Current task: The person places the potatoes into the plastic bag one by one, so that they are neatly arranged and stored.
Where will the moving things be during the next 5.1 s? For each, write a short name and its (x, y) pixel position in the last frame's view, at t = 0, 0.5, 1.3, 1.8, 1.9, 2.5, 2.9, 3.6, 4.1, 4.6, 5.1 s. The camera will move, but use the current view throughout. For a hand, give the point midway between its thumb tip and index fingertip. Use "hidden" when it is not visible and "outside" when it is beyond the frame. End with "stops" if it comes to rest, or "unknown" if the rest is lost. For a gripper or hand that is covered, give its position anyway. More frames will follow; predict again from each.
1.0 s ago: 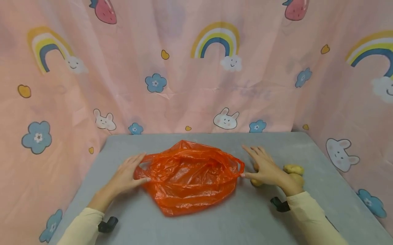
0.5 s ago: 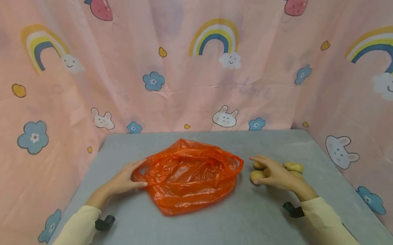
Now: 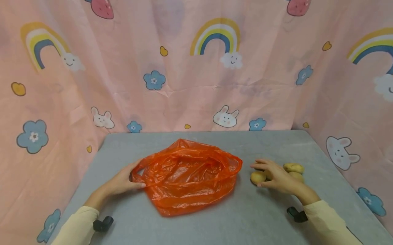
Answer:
small yellow potato: (258, 178) (258, 178) (258, 178) (258, 178) (258, 177) (259, 164) (256, 160) (239, 157) (226, 157) (210, 156) (197, 150)
right hand: (258, 175) (258, 178) (263, 176) (260, 177) (260, 176) (260, 164) (257, 160) (241, 157) (228, 158) (213, 156) (199, 151)

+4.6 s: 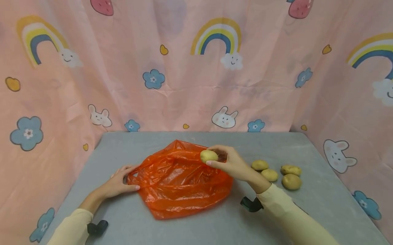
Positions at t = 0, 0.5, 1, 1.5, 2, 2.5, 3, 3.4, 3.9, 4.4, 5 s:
small yellow potato: (209, 157) (196, 151) (183, 148) (171, 160) (167, 172) (163, 179) (163, 182) stops
right hand: (211, 157) (198, 151) (186, 149) (174, 160) (170, 173) (167, 179) (167, 181) (167, 181) (171, 175) (183, 168) (205, 163)

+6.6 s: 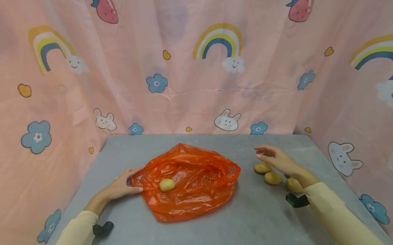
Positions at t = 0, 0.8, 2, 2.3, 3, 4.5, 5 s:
small yellow potato: (262, 168) (262, 168) (263, 167) (263, 165) (260, 158) (234, 154) (220, 158)
right hand: (260, 151) (264, 161) (265, 166) (266, 164) (264, 157) (238, 154) (224, 158)

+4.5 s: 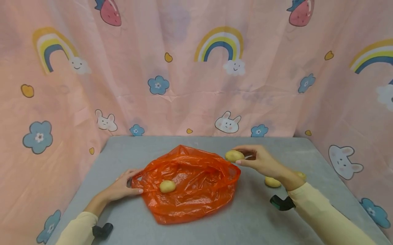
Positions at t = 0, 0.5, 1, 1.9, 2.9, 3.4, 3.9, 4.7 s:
small yellow potato: (235, 156) (220, 160) (208, 160) (191, 162) (175, 164) (173, 170) (172, 173) (170, 175)
right hand: (238, 156) (224, 160) (212, 159) (196, 162) (179, 164) (178, 169) (176, 172) (174, 174)

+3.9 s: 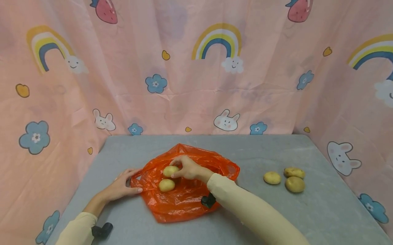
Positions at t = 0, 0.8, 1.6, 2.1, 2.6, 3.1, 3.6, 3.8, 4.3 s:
right hand: (175, 171) (173, 173) (173, 171) (175, 169) (178, 167) (183, 163) (198, 162) (206, 161) (231, 161)

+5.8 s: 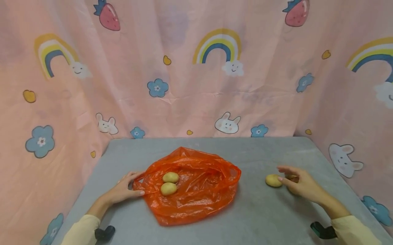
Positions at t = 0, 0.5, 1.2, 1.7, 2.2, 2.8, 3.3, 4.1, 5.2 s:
small yellow potato: (274, 180) (274, 180) (274, 180) (274, 180) (269, 172) (251, 165) (237, 166) (215, 171) (187, 181)
right hand: (281, 172) (280, 176) (279, 179) (277, 178) (273, 170) (255, 165) (241, 166) (220, 170) (191, 180)

